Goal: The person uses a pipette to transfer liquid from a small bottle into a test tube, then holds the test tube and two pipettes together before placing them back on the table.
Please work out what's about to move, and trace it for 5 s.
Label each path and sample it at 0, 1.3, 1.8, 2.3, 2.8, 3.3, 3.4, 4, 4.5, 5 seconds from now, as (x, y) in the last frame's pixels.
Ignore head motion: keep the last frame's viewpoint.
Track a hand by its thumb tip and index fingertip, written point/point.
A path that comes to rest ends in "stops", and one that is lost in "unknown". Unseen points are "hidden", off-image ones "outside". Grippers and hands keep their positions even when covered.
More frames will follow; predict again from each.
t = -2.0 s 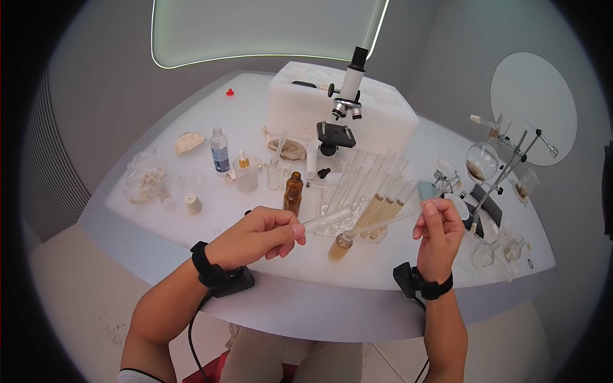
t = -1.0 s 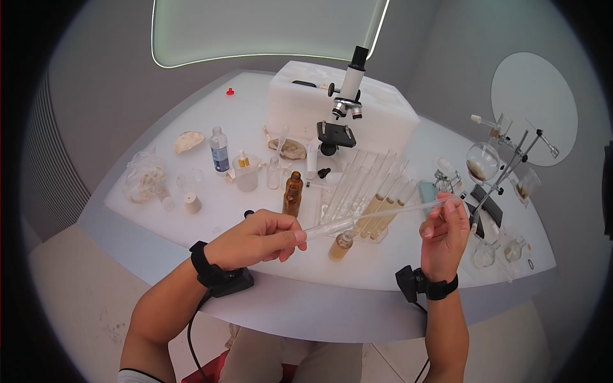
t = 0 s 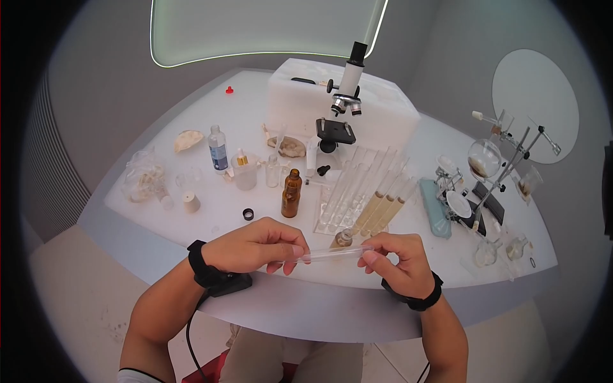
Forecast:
clear glass test tube: (319, 255) hidden (318, 256) (317, 248) (313, 235) stops
clear plastic pipette: (333, 253) (332, 255) (336, 253) (398, 221) (406, 212) (403, 212) stops
right hand: (368, 256)/(362, 254) (366, 260)/(365, 260) (369, 259)/(365, 254) (441, 202)/(421, 193) (458, 196)/(441, 186) (448, 197)/(432, 187) (444, 199)/(430, 188) (432, 206)/(426, 191) (436, 208)/(430, 196) (440, 207)/(435, 194)

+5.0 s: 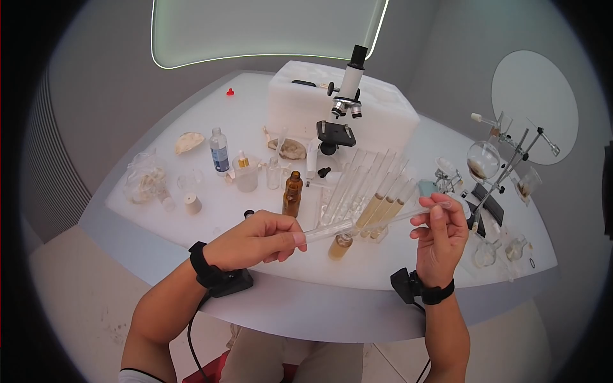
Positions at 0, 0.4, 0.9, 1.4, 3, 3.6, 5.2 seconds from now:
left hand: (299, 241)/(302, 252) (300, 238)/(301, 252) (302, 239)/(302, 253) (303, 240)/(306, 250) (290, 238)/(304, 241) (293, 238)/(298, 235) (293, 236)/(292, 241)
right hand: (439, 208)/(434, 195) (455, 203)/(451, 189) (450, 204)/(445, 190) (438, 206)/(431, 193) (430, 209)/(424, 195) stops

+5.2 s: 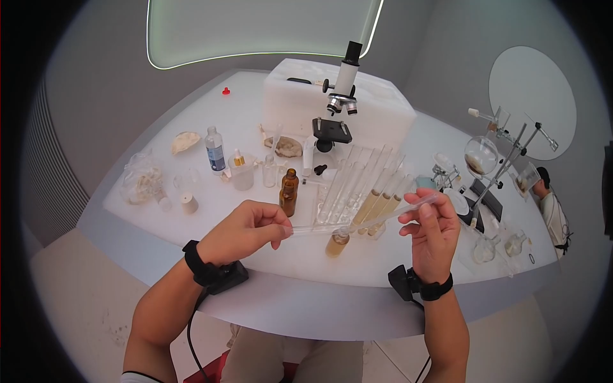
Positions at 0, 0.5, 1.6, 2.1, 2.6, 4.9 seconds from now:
left hand: (289, 234)/(288, 238) (280, 232)/(286, 235) (282, 231)/(288, 227) stops

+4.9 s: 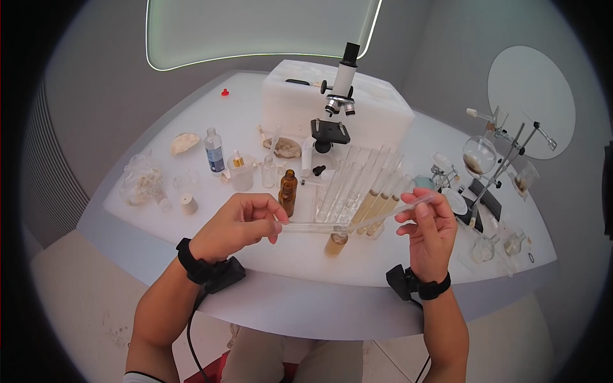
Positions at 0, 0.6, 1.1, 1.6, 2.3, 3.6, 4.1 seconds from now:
clear glass test tube: (296, 228) (296, 226) (301, 228) (305, 229) (290, 218) (289, 239) (286, 241)
clear plastic pipette: (390, 214) (390, 214) (390, 214) (391, 213) (393, 214) (386, 213) (447, 140)
right hand: (422, 206)/(416, 189) (424, 206)/(418, 189) (424, 206)/(418, 189) (424, 206)/(418, 191) (432, 203)/(427, 189) (420, 186)/(416, 180) (497, 117)/(480, 106)

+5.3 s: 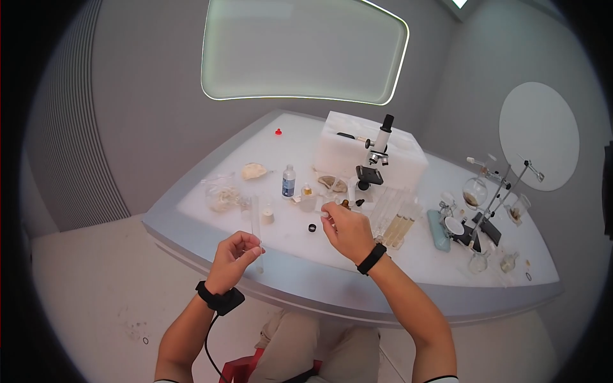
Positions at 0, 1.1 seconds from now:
clear glass test tube: (257, 233) (266, 245)
clear plastic pipette: (319, 207) (317, 171)
left hand: (260, 250)/(259, 246) (267, 261)/(267, 255)
right hand: (326, 218)/(327, 212) (319, 176)/(324, 172)

